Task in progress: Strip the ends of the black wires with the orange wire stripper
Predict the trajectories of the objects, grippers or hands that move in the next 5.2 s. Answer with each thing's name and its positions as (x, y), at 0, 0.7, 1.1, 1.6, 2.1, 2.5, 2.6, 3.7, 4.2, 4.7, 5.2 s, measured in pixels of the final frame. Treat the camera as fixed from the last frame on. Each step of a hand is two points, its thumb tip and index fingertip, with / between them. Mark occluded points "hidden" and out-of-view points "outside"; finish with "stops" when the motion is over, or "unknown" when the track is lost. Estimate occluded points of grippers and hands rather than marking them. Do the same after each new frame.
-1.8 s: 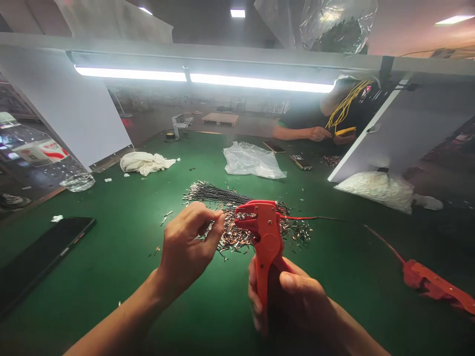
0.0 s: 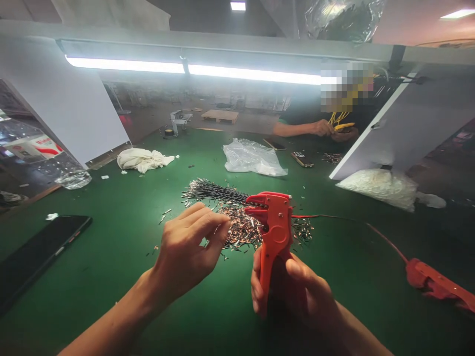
orange wire stripper: (275, 238) (273, 243) (273, 246) (277, 245) (269, 241) (287, 233) (267, 258) (246, 302) stops
short black wire: (232, 220) (231, 217) (234, 219) (234, 220) (229, 218) (224, 205) (223, 203) (261, 248) (263, 254) hidden hidden
left hand: (226, 224)/(231, 230) (222, 221)/(227, 225) (223, 222)/(229, 226) (226, 224)/(232, 226) (225, 222)/(227, 232) (217, 214)/(221, 213) (215, 215)/(220, 212) (241, 250)/(252, 252) (248, 256)/(260, 247) (258, 269)/(262, 264) (251, 276)/(260, 272)
right hand: (286, 263)/(257, 273) (283, 284)/(254, 280) (274, 285)/(259, 283) (270, 273)/(271, 285) (283, 262)/(250, 271) (286, 263)/(277, 264) (279, 271)/(275, 264) (276, 248)/(271, 250) (274, 257)/(268, 260) (267, 262)/(265, 273) (259, 267)/(261, 284)

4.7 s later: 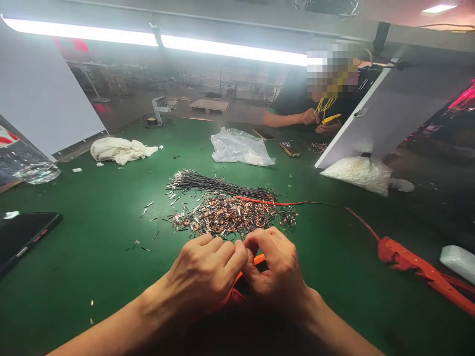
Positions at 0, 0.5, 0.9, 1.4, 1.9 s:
left hand: (240, 256)/(245, 252) (233, 264)/(244, 260) (232, 250)/(239, 258) (220, 235)/(224, 247) (222, 227)/(228, 230)
right hand: (250, 249)/(248, 260) (243, 254)/(244, 270) (244, 243)/(244, 252) (260, 223)/(255, 225) (238, 230)/(233, 236)

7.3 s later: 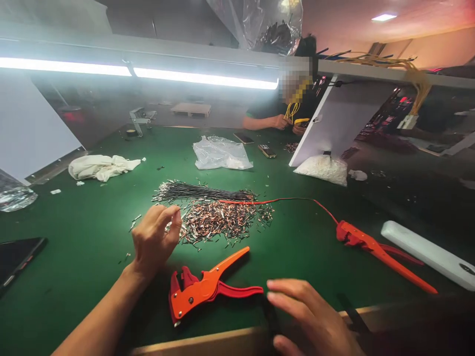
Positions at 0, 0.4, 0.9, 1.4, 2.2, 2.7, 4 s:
orange wire stripper: (209, 287) (208, 284) (238, 199) (247, 210) (236, 219) (238, 222) (236, 223)
short black wire: (182, 208) (180, 207) (169, 203) (204, 196) (209, 219) (218, 224) hidden
left hand: (178, 214)/(182, 213) (176, 212)/(181, 211) (166, 211)/(169, 209) (199, 207)/(202, 203) (202, 226)/(207, 223) (211, 232)/(218, 228) (211, 232)/(218, 238)

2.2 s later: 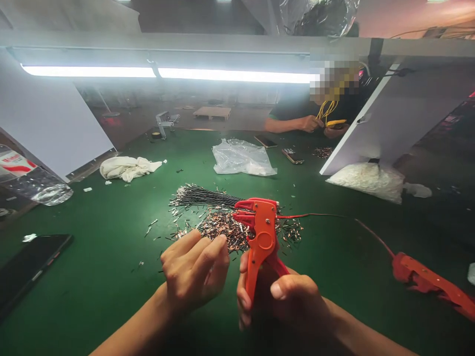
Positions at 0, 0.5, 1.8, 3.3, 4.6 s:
orange wire stripper: (263, 244) (267, 252) (264, 250) (258, 248) (257, 252)
short black wire: (228, 238) (238, 243) hidden (240, 237) (241, 246)
left hand: (219, 244)/(226, 244) (229, 251)/(239, 250) (230, 251)/(237, 262) (235, 248)/(238, 258) (235, 251)/(242, 255)
right hand: (278, 292)/(249, 268) (292, 288)/(259, 291) (273, 261)/(271, 294) (257, 250)/(253, 286) (272, 259)/(253, 303)

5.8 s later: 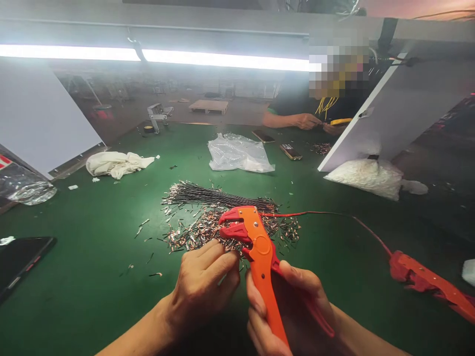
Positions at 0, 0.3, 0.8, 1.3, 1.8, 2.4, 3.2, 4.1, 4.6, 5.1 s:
orange wire stripper: (262, 255) (265, 252) (265, 248) (272, 235) (264, 239) (273, 234) (268, 238) (273, 235) stops
short black wire: (240, 255) (241, 253) hidden hidden hidden (240, 246) (240, 249) (234, 242) (234, 239) (232, 248)
left hand: (231, 258)/(238, 270) (231, 258)/(238, 273) (225, 250)/(234, 256) (225, 247)/(233, 244) (225, 248)/(233, 245) (234, 249)/(239, 250) (238, 254)/(242, 256) (227, 245)/(234, 248) (226, 244)/(233, 244) (223, 245)/(226, 250)
right hand: (276, 250)/(262, 312) (274, 251)/(271, 309) (274, 250)/(271, 303) (282, 240)/(259, 265) (277, 279)/(244, 256) (282, 270)/(252, 244) (277, 269)/(249, 248) (284, 269)/(248, 242) (288, 261)/(252, 240) (287, 259)/(249, 241)

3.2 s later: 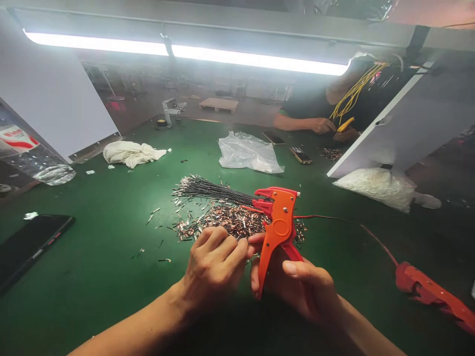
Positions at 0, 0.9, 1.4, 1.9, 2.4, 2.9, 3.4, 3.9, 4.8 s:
orange wire stripper: (278, 233) (283, 231) (288, 229) (284, 229) (288, 225) (281, 238) (276, 243) (275, 247) (280, 249)
short black wire: (249, 242) (244, 235) (244, 232) (242, 240) (251, 239) (226, 225) (222, 233) (223, 235) (225, 238)
left hand: (246, 247)/(250, 249) (236, 238)/(242, 241) (235, 236)/(243, 237) (232, 237)/(235, 242) (244, 241)/(247, 246) (217, 232)/(223, 233) (215, 236)/(220, 244) (217, 234)/(223, 245) (221, 239)/(227, 249)
right hand: (286, 263)/(258, 242) (293, 263)/(258, 236) (297, 256)/(262, 234) (295, 254)/(259, 235) (298, 247)/(266, 230) (297, 277)/(253, 250) (297, 282)/(252, 263) (295, 289)/(251, 268) (291, 277)/(274, 289)

